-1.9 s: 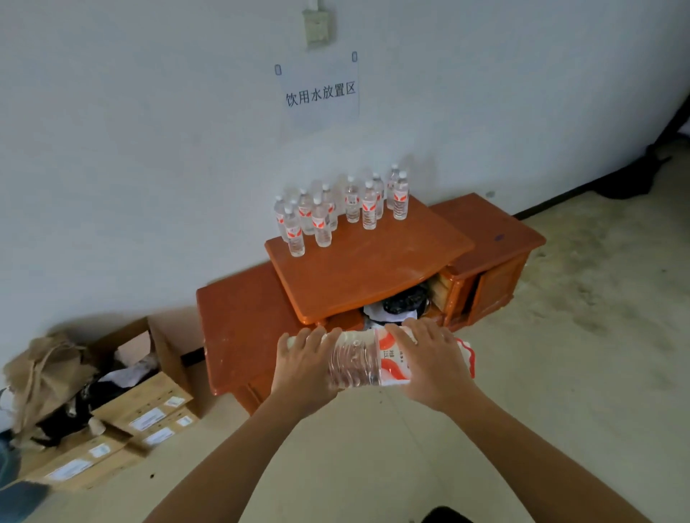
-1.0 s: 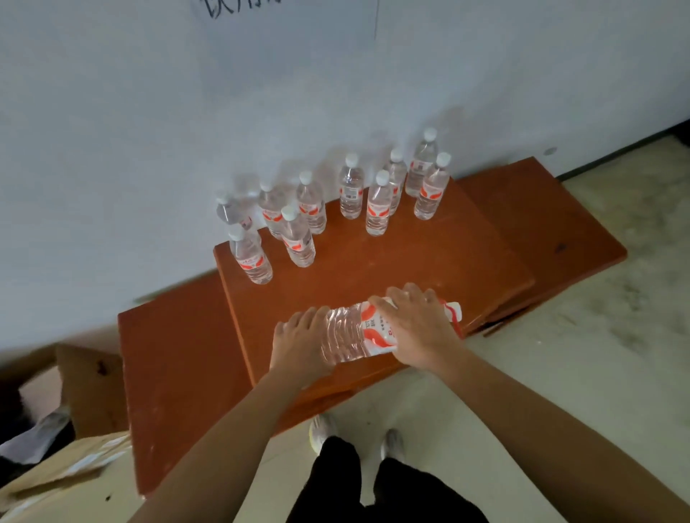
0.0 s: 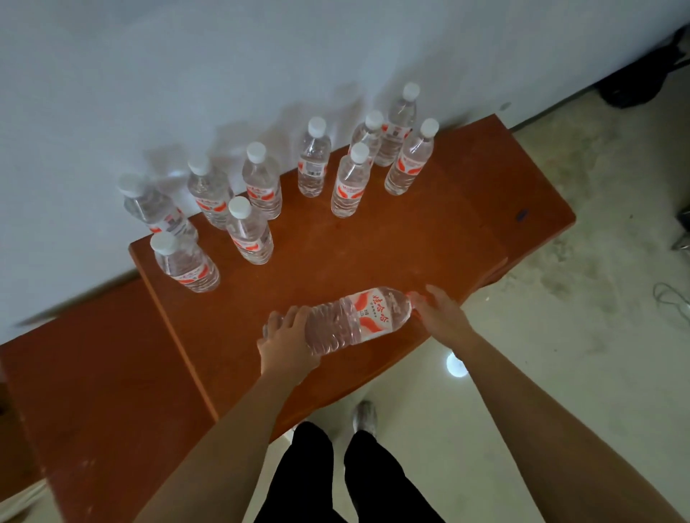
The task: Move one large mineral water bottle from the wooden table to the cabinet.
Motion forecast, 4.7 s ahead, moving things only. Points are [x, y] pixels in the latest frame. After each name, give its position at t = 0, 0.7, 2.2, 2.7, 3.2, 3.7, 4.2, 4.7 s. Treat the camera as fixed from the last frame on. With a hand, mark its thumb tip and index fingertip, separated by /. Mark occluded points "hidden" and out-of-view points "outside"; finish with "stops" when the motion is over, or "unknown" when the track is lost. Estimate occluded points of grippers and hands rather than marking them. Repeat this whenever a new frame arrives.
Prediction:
large red-label water bottle: [345, 321] [344, 313] [306, 207] [315, 212] [315, 212] hidden hidden hidden
left hand: [315, 353]/[308, 312] [320, 352]/[300, 303] [289, 221]/[291, 218] [247, 210]/[258, 205] outside unknown
right hand: [412, 290]/[428, 287] [397, 272]/[415, 272] [291, 175]/[301, 163] [339, 184]/[334, 145] [206, 408]/[155, 324] unknown

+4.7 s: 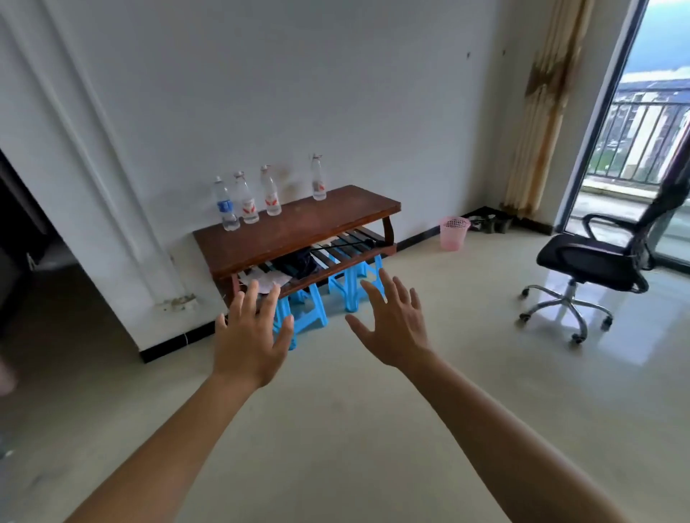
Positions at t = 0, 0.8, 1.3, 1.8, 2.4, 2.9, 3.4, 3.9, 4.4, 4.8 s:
large blue-label Aquafina bottle: [225, 205] [225, 205] [225, 205] [225, 205] [224, 205] [241, 208] [255, 226] [257, 234] [267, 232] [307, 220]
left hand: [290, 315]/[275, 291] [255, 220]/[244, 212] [250, 199]/[236, 190] [234, 211]/[211, 205] [235, 212]/[227, 215] [241, 217]/[235, 217] [248, 231]/[243, 223] [248, 235]/[246, 222] [255, 232]/[256, 226] [294, 214]/[300, 211]
right hand: [349, 314]/[364, 284] [292, 218]/[302, 206] [287, 196]/[289, 184] [256, 192]/[250, 176] [211, 182]/[214, 183] [239, 184]/[240, 182] [257, 214]/[261, 210] [263, 230]/[258, 219] [272, 228]/[272, 218] [303, 227]/[312, 214]

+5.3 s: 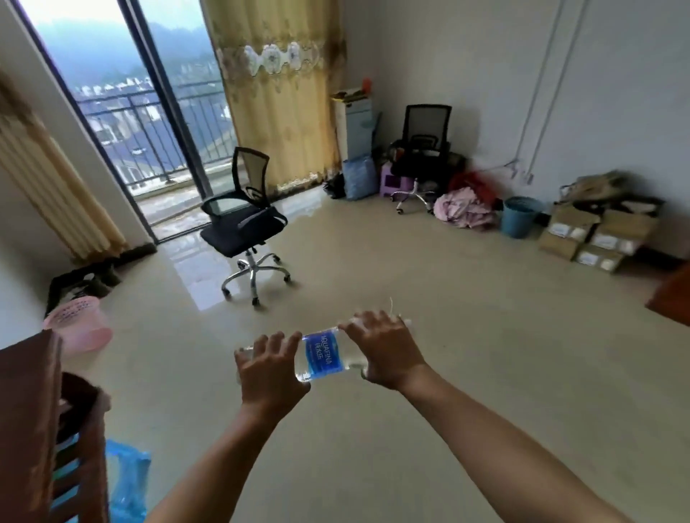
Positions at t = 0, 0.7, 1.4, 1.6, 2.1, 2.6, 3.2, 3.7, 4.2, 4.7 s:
large blue-label Aquafina bottle: [326, 352] [630, 264] outside outside outside outside outside outside outside outside
left hand: [304, 405]/[297, 352] [588, 281]/[598, 252] outside outside outside outside outside outside outside outside
right hand: [374, 383]/[349, 337] [650, 298]/[657, 259] outside outside outside outside outside outside outside outside

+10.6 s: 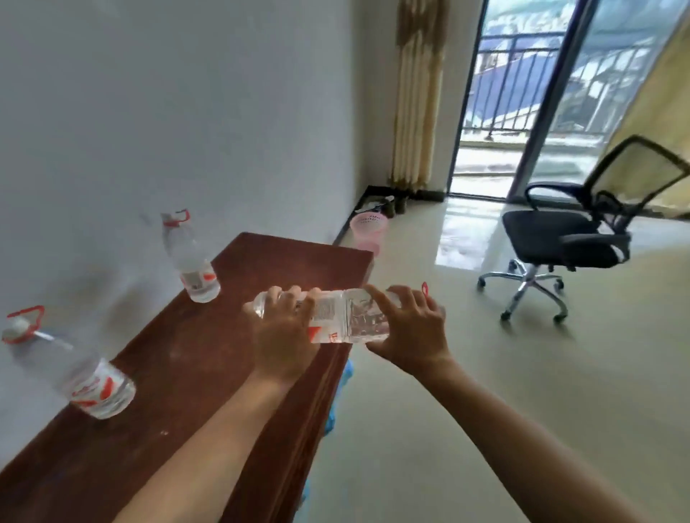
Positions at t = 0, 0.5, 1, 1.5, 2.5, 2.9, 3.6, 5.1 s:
large red-label water bottle: [343, 316] outside outside hidden hidden hidden hidden hidden
left hand: [320, 337]/[311, 299] [689, 382]/outside outside unknown
right hand: [362, 348]/[372, 295] outside outside unknown

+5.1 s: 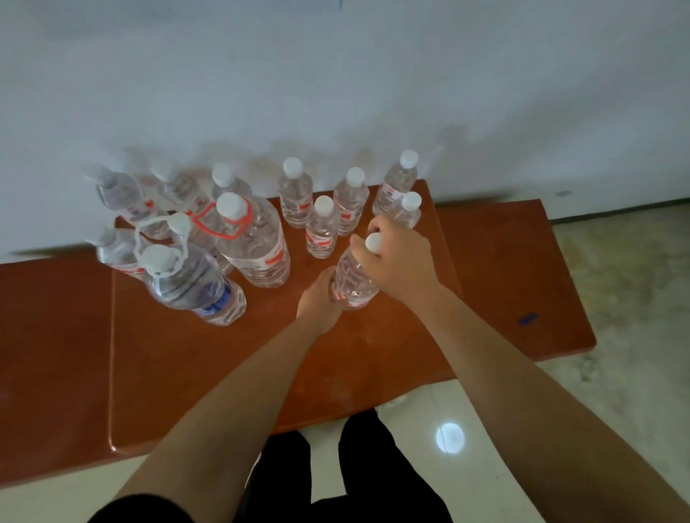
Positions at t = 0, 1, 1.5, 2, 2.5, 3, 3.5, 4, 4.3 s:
large red-label water bottle: [359, 275] [386, 314] hidden hidden hidden hidden hidden hidden hidden
left hand: [351, 295]/[338, 267] [254, 319]/[229, 286] unknown
right hand: [354, 235]/[371, 237] [325, 249]/[323, 203] unknown

